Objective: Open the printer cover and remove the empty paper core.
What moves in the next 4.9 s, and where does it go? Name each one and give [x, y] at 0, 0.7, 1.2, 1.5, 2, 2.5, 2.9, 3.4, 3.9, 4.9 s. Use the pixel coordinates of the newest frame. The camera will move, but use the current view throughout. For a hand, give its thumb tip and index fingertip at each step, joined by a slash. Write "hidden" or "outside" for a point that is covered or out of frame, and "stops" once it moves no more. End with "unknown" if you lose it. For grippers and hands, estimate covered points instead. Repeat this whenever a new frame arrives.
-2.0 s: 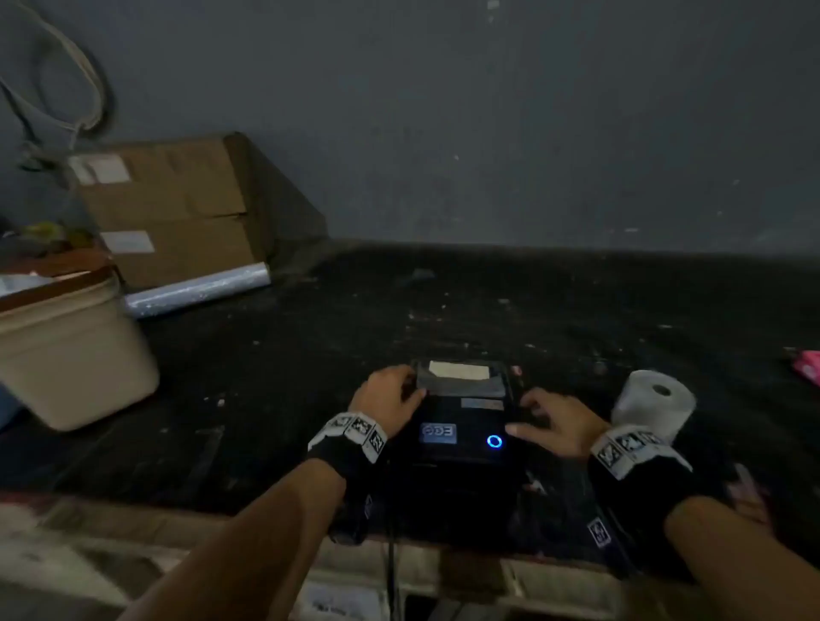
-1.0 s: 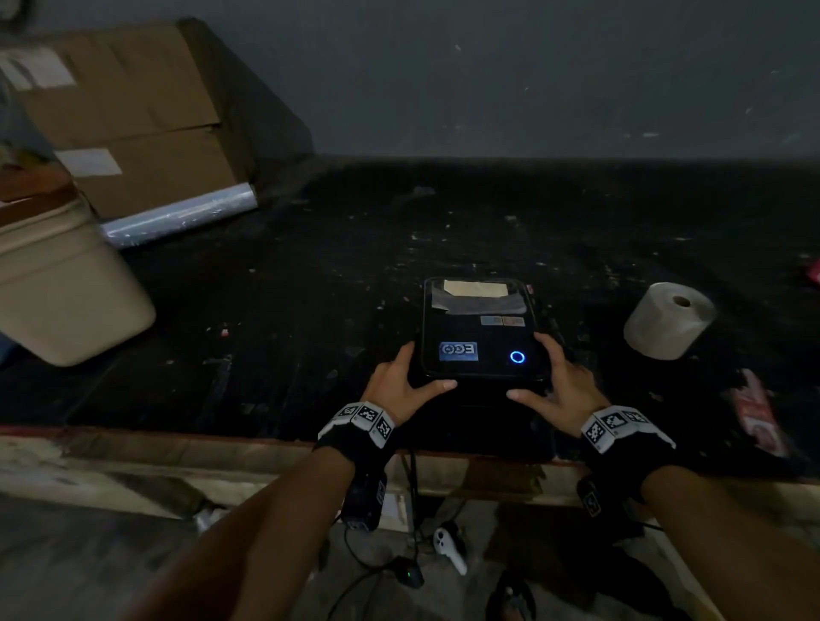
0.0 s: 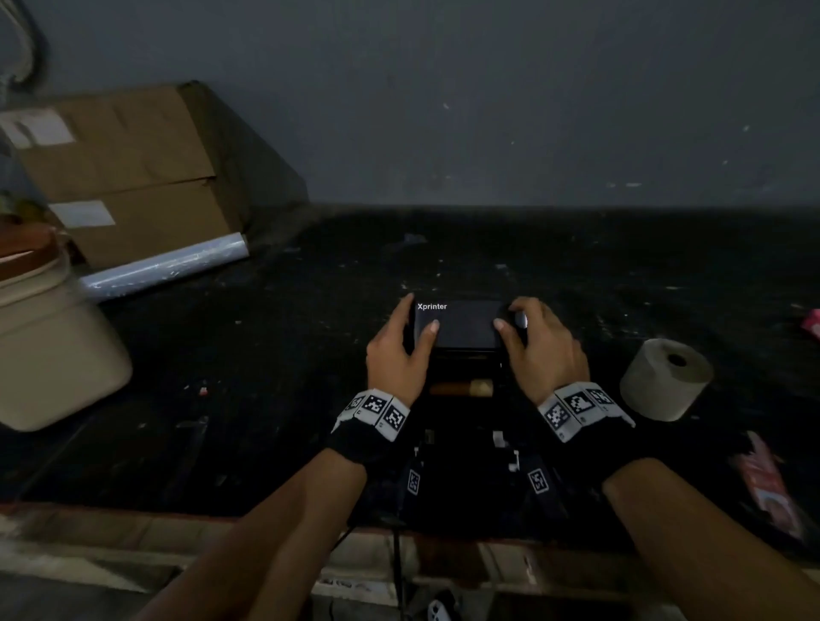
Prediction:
black label printer cover: [464, 327] [462, 276] [466, 294] stops
brown cardboard core: [461, 388] [461, 388] [461, 388] [464, 382] [501, 327] [628, 349] [723, 378] [697, 358] [672, 351] [629, 455]
black roll spindle with flange: hidden hidden hidden [485, 382] [527, 323] [662, 355] [755, 387] [722, 362] [698, 353] [744, 458]
black spindle end guide: hidden hidden hidden [428, 383] [459, 332] [577, 332] [612, 356] [598, 398] hidden hidden
left hand: [434, 323]/[410, 295] [425, 260]/[418, 246] [443, 365]/[427, 350] [435, 386]/[427, 368] [461, 334]/[466, 335] [580, 343]/[585, 343] [626, 368]/[613, 367] [605, 418]/[600, 402] [605, 353]/[608, 354] [611, 446]/[607, 424]
right hand: [499, 321]/[511, 313] [502, 255]/[497, 246] [501, 381]/[506, 374] [482, 405]/[495, 372] [556, 331]/[541, 304] [693, 353]/[683, 342] [797, 386]/[793, 376] [759, 356]/[750, 348] [724, 345]/[721, 339] [773, 457]/[764, 455]

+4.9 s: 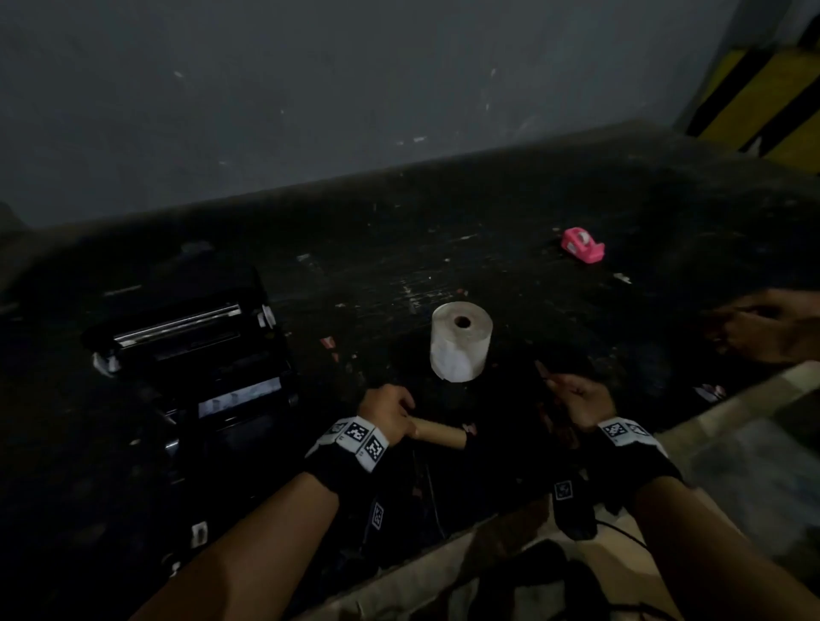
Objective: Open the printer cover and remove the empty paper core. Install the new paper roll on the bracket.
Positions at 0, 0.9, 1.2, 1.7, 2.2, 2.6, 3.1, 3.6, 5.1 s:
brown cardboard core: [436, 433] [433, 407] stops
white paper roll: [460, 342] [463, 335] [459, 337] [463, 317] [429, 303] [422, 329] [434, 348] [438, 354] [417, 345]
small white sealing sticker: hidden hidden hidden hidden [431, 281] [414, 305] [506, 296] [530, 324] [509, 352]
left hand: [419, 431]/[414, 406] [435, 371]/[419, 347] [445, 367]/[443, 351] [433, 303]/[409, 302] [411, 276]/[393, 261] [413, 300]/[395, 287] [424, 323]/[410, 315] [431, 330]/[419, 318] [403, 318]/[386, 305]
right hand: [547, 382]/[540, 383] [467, 318]/[477, 296] [439, 344]/[447, 300] [474, 292]/[493, 276] [454, 276]/[458, 258] [433, 302]/[432, 294] [497, 319]/[493, 317] [512, 351]/[513, 351] [536, 381]/[542, 364]

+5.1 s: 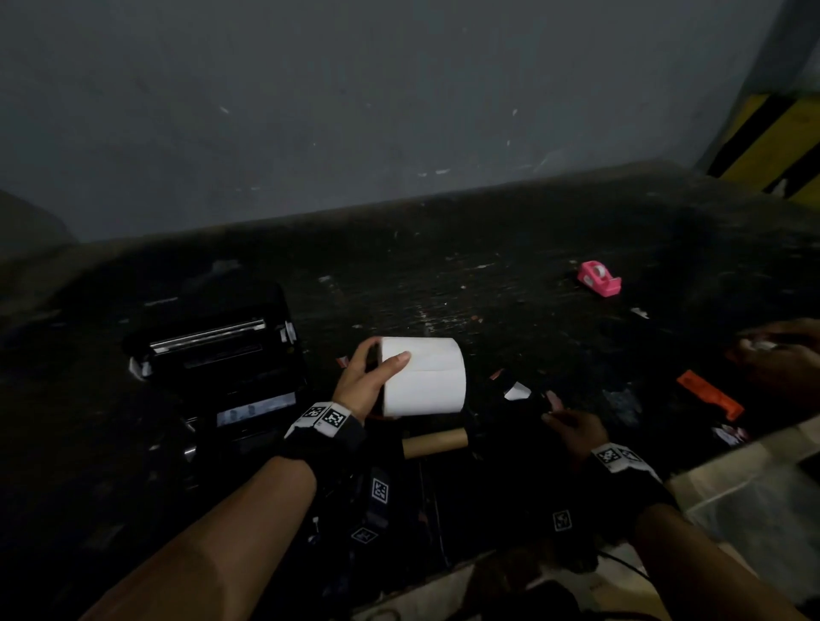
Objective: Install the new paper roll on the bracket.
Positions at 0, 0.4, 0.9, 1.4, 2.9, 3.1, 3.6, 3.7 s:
black roll spindle with flange: [525, 431] [532, 327] [515, 320] [509, 318] [462, 287] [456, 294] [498, 327] [500, 322]
white paper roll: [423, 376] [421, 341] [413, 331] [408, 327] [391, 299] [409, 303] [447, 329] [450, 329]
left hand: [410, 350]/[395, 336] [403, 318]/[394, 307] [393, 308]/[387, 296] [387, 304]/[386, 293] [358, 276]/[367, 271] [379, 277]/[386, 273] [424, 309]/[421, 288] [431, 313]/[423, 288]
right hand: [543, 419]/[550, 402] [572, 319]/[574, 312] [560, 311]/[562, 293] [553, 304]/[554, 288] [491, 279]/[491, 257] [465, 287]/[456, 273] [480, 284]/[474, 280] [468, 298]/[476, 284]

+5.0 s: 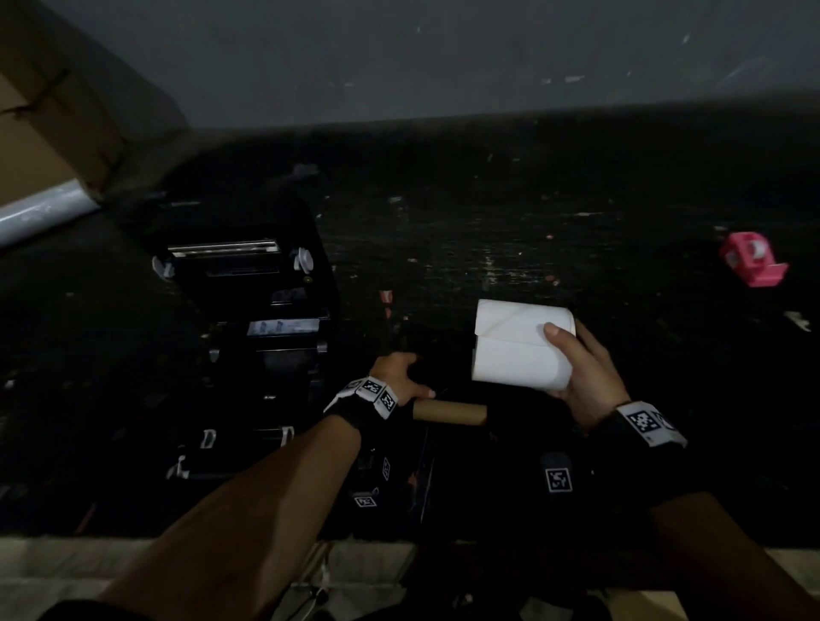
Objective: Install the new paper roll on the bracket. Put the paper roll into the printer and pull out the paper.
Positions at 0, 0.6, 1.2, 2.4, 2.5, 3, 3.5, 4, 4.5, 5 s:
black roll spindle with flange: [573, 346] [590, 367] [467, 285] [289, 347] [255, 351] [228, 343] [269, 327] [285, 333] [293, 346] [298, 347]
black spindle end guide: [413, 362] [431, 361] [448, 281] [184, 332] [156, 346] [135, 366] [176, 348] [192, 338] [207, 350] [213, 349]
white paper roll: [523, 344] [539, 365] [523, 302] [231, 354] [202, 363] [186, 365] [226, 340] [240, 335] [252, 351] [257, 351]
left hand: [436, 393]/[426, 362] [432, 390]/[425, 370] [443, 265]/[456, 260] [166, 269]/[203, 299] [120, 284]/[180, 281] [142, 354]/[163, 309] [184, 353]/[192, 302] [190, 353]/[194, 290] [208, 363]/[207, 305] [215, 365]/[212, 306]
right hand: [541, 322]/[544, 308] [559, 343]/[557, 330] [552, 285]/[544, 270] [196, 356]/[280, 284] [169, 357]/[243, 296] [164, 326]/[220, 302] [271, 313]/[256, 315] [297, 335]/[302, 324] [305, 348]/[314, 340] [312, 350]/[318, 341]

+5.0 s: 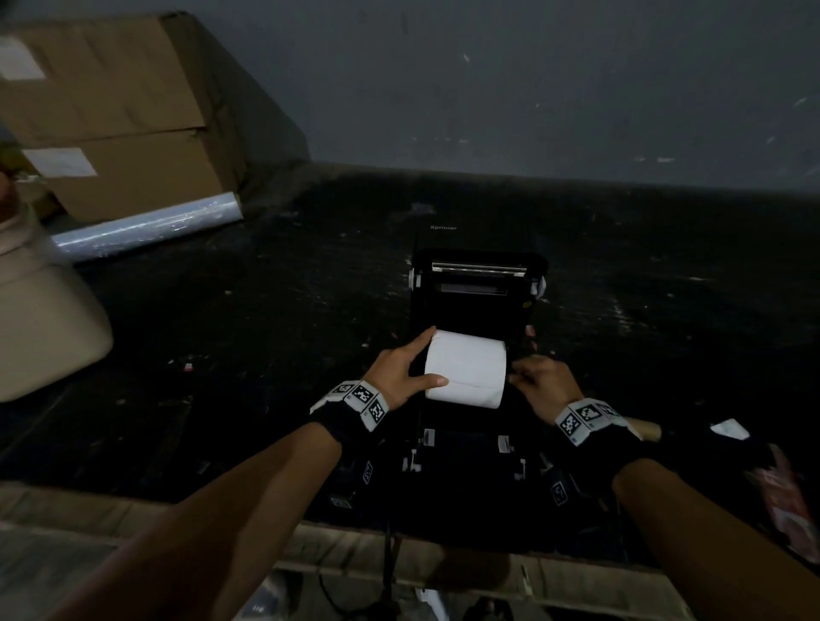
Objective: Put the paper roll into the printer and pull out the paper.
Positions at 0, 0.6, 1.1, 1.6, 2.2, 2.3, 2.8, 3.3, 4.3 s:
black spindle end guide: [423, 364] [427, 372] [429, 374] [426, 381] hidden hidden hidden hidden hidden
white paper roll: [465, 370] [469, 377] [470, 377] [468, 381] [468, 380] [468, 380] [475, 388] stops
left hand: [443, 378]/[432, 325] [446, 390]/[432, 332] [447, 399]/[433, 356] [449, 404]/[434, 362] [448, 390]/[430, 388] [447, 390]/[431, 391] [445, 409]/[435, 407] [446, 424]/[435, 424] [442, 430]/[431, 426]
right hand: [512, 376]/[511, 368] [517, 388]/[515, 385] [514, 385]/[515, 384] [520, 369]/[521, 379] [497, 398]/[510, 410] [496, 399]/[510, 409] [501, 429]/[513, 438] [504, 436]/[517, 448] [500, 434]/[507, 439]

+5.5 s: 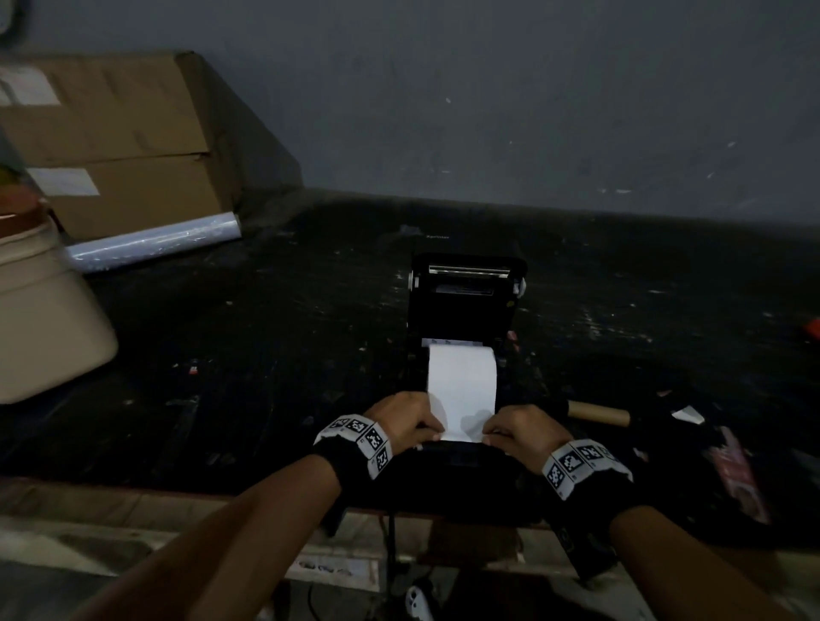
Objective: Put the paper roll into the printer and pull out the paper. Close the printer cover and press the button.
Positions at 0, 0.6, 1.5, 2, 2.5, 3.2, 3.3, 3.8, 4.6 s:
black label printer cover: [466, 283] [466, 283] [466, 283] [466, 283] [459, 276] [475, 317] [476, 338] [468, 372] [465, 377]
left hand: [438, 432]/[442, 429] [433, 428]/[430, 432] [437, 497]/[438, 491] [443, 352]/[440, 339] [428, 221]/[411, 217] [433, 289]/[425, 279] [434, 317]/[426, 302] [441, 412]/[413, 368] [441, 402]/[420, 367]
right hand: [483, 435]/[482, 433] [471, 445]/[475, 436] [480, 507]/[482, 506] [494, 412]/[496, 412] [514, 233]/[518, 224] [516, 305]/[516, 281] [519, 337]/[521, 306] [510, 433]/[531, 380] [499, 423]/[524, 387]

